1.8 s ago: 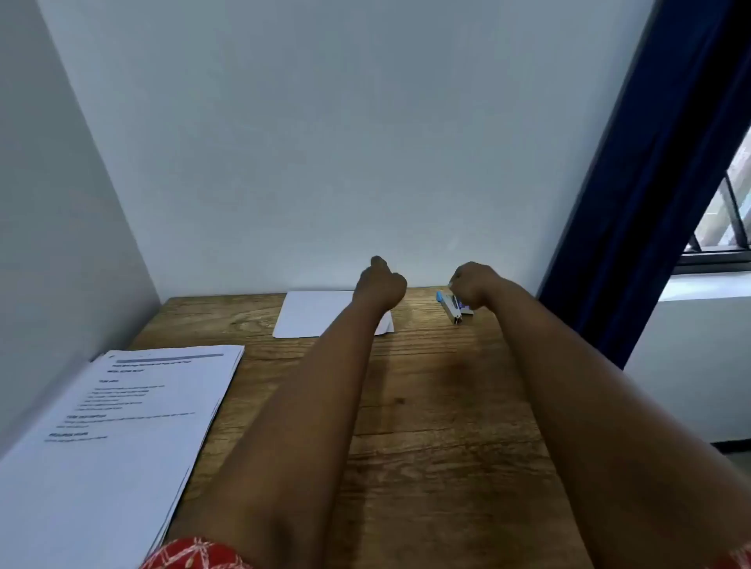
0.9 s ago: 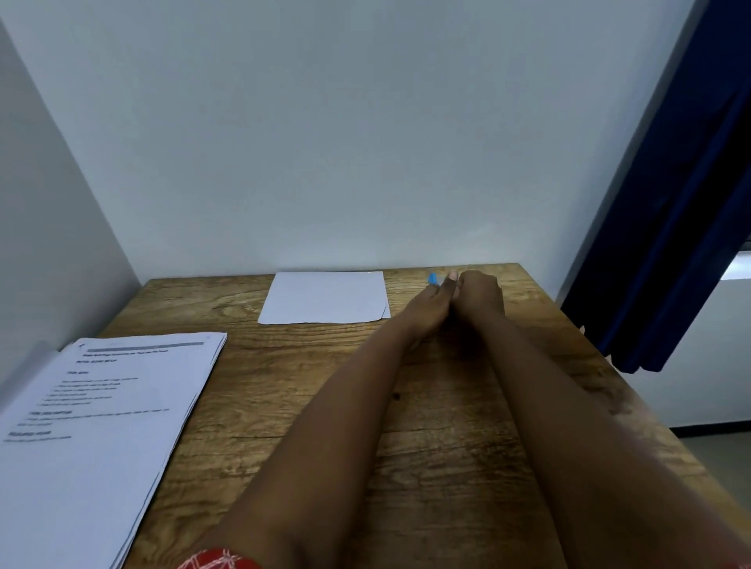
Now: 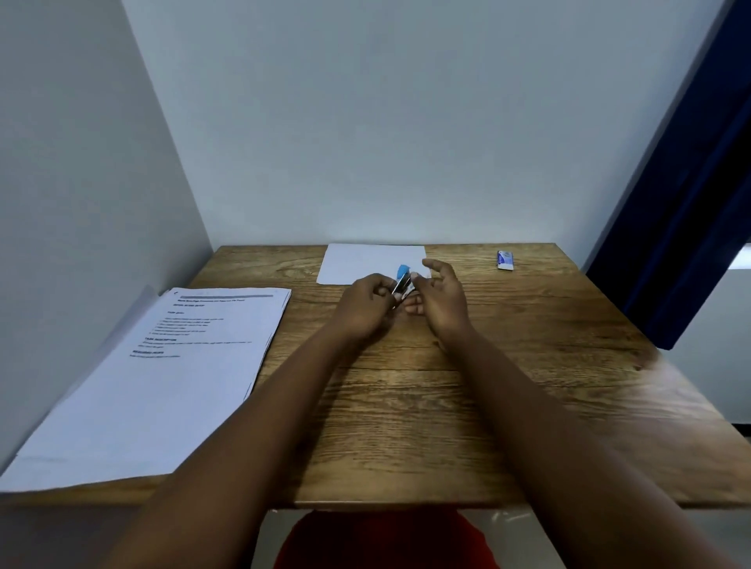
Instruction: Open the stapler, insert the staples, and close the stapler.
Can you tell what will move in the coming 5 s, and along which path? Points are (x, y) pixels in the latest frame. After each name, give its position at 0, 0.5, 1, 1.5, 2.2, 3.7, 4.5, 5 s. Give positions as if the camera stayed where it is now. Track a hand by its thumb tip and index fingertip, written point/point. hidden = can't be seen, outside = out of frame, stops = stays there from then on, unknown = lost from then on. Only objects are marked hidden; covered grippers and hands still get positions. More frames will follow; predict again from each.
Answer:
blue and silver stapler: (402, 285) (393, 301) (390, 298) (386, 308) (378, 325) (368, 342) (371, 344) (375, 345)
left hand: (396, 294)/(397, 290) (394, 306)/(390, 301) (388, 302)/(387, 303) (379, 294)/(376, 290) (361, 289)/(384, 297) (391, 307)/(393, 313) (394, 310)/(403, 326) (395, 311)/(393, 313)
right hand: (414, 275)/(418, 270) (404, 297)/(400, 301) (398, 298)/(394, 297) (405, 296)/(400, 298) (413, 285)/(417, 277) (398, 303)/(394, 298) stops

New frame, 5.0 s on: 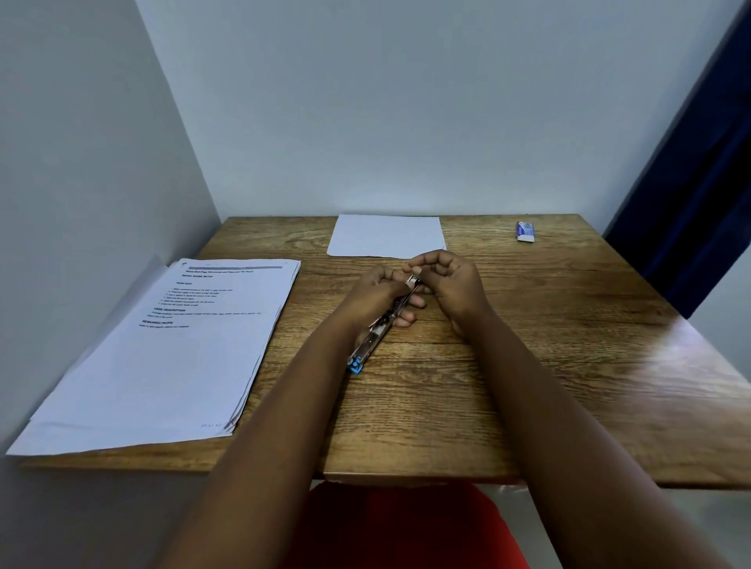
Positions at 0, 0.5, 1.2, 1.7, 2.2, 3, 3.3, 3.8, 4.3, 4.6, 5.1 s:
left hand: (410, 282)/(408, 284) (416, 266)/(421, 295) (405, 277)/(404, 290) (399, 284)/(415, 297) (423, 302)/(417, 264) (406, 289)/(398, 302) (430, 298)/(424, 270) (417, 283)/(405, 290) (403, 276)/(412, 295) (409, 291)/(402, 279) (401, 282)/(404, 277)
right hand: (416, 271)/(413, 266) (417, 272)/(411, 268) (413, 276)/(410, 271) (422, 271)/(417, 265) (420, 268)/(420, 261) (420, 270)/(419, 264) (420, 269)/(420, 264) (411, 273)/(413, 267) (425, 264)/(429, 256) (433, 252)/(437, 245) (426, 255)/(425, 258)

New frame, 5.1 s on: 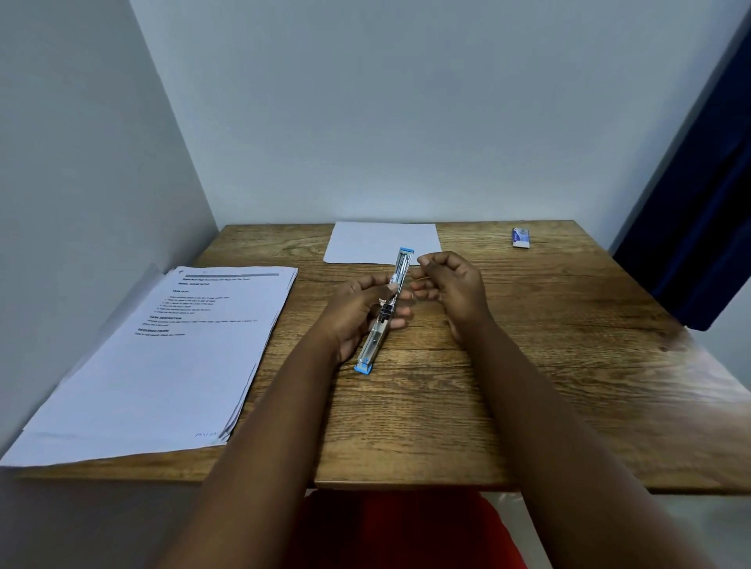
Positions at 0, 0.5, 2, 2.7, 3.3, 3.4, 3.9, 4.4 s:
blue and silver stapler: (386, 311) (383, 313) (387, 297) (388, 348) (401, 347) (392, 337) stops
left hand: (397, 289)/(400, 284) (396, 285)/(395, 287) (392, 264)/(383, 312) (415, 356)/(413, 338) (438, 357)/(432, 339) (447, 327)/(429, 327) (488, 255)/(485, 236) (506, 239)/(495, 230)
right hand: (422, 262)/(421, 264) (411, 270)/(405, 275) (400, 282)/(396, 286) (445, 276)/(446, 291) (447, 282)/(450, 296) (450, 280)/(452, 292) (505, 247)/(523, 238) (518, 229)/(528, 240)

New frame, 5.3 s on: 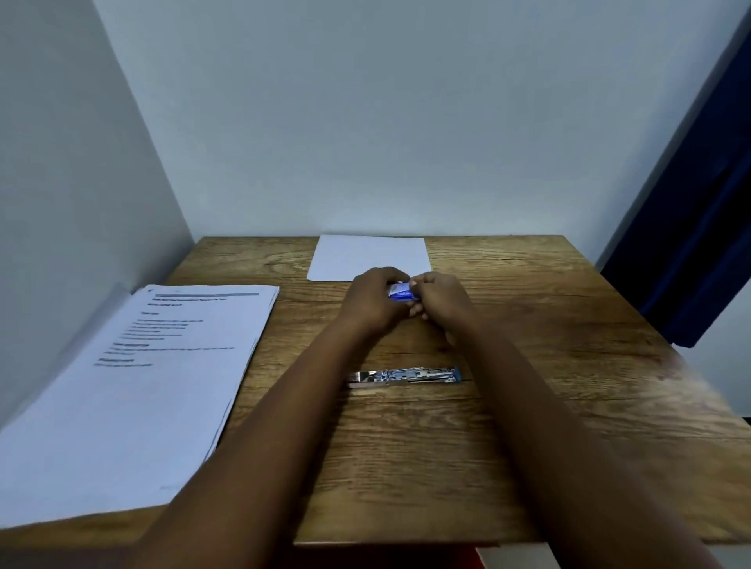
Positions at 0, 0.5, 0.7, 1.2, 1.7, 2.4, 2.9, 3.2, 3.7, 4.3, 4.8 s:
small blue and white staple box: (401, 292) (381, 313) (379, 315) (381, 317) stops
short strip of metal staples: hidden hidden hidden hidden hidden hidden (404, 292) (405, 275) (404, 291) (401, 303) (415, 308)
left hand: (421, 311)/(408, 285) (391, 330)/(383, 307) (390, 331)/(383, 309) (392, 336)/(386, 312) (391, 337)/(385, 313) (391, 336)/(385, 313) (391, 336)/(387, 315) (390, 336)/(385, 315) (392, 335)/(385, 312) (403, 338)/(391, 328) (411, 379)/(399, 370)
right hand: (417, 285)/(406, 289) (417, 299)/(404, 305) (424, 298)/(414, 307) (415, 305)/(407, 303) (417, 313)/(414, 314) (406, 312)/(407, 311) (413, 296)/(407, 295) (415, 284)/(410, 282) (413, 293)/(410, 292) (404, 312)/(415, 305) (415, 314)/(421, 305)

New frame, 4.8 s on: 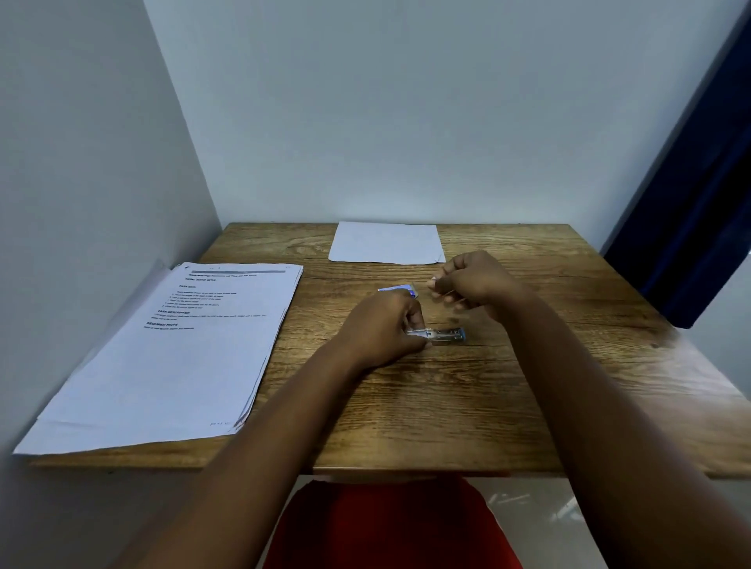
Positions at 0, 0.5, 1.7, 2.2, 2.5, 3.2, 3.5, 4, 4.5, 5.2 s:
blue and silver stapler: (413, 336) (397, 327) (387, 337) (388, 335) (384, 341) (403, 325) (411, 321) (411, 321) (382, 338) (393, 327)
short strip of metal staples: (431, 282) hidden hidden hidden hidden hidden hidden hidden (420, 298) (404, 313)
left hand: (428, 342)/(416, 334) (432, 290)/(422, 320) (407, 309)/(406, 313) (401, 302)/(409, 317) (408, 328)/(395, 327) (411, 333)/(419, 314) (413, 332)/(406, 322) (420, 325)/(399, 325) (406, 324)/(382, 322) (399, 343)/(381, 328)
right hand: (431, 287)/(436, 279) (424, 296)/(425, 293) (411, 305)/(420, 302) (411, 305)/(422, 301) (412, 306)/(422, 300) (421, 299)/(430, 295) (417, 302)/(427, 299) (415, 306)/(429, 302) (418, 304)/(430, 299) (410, 314)/(405, 308)

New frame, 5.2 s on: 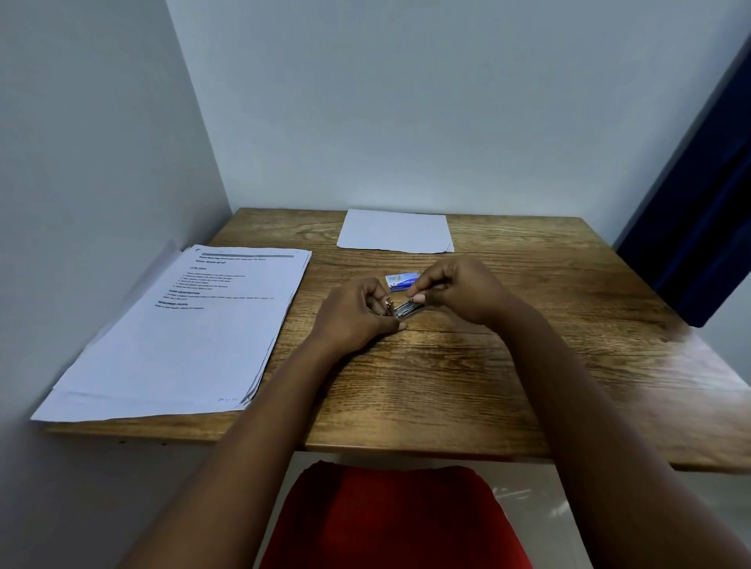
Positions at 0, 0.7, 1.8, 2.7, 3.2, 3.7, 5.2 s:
blue and silver stapler: (399, 313) (397, 316) (398, 315) (399, 314) (397, 313) (396, 314) (388, 329)
left hand: (405, 329)/(387, 313) (406, 330)/(387, 316) (406, 328)/(386, 315) (406, 328)/(386, 314) (407, 327)/(390, 314) (407, 327)/(386, 315) (422, 319)/(400, 314)
right hand: (417, 301)/(412, 295) (413, 299)/(414, 298) (419, 300)/(419, 297) (426, 278)/(417, 286) (432, 280)/(425, 288) (421, 298)/(396, 315) (437, 302)/(422, 290)

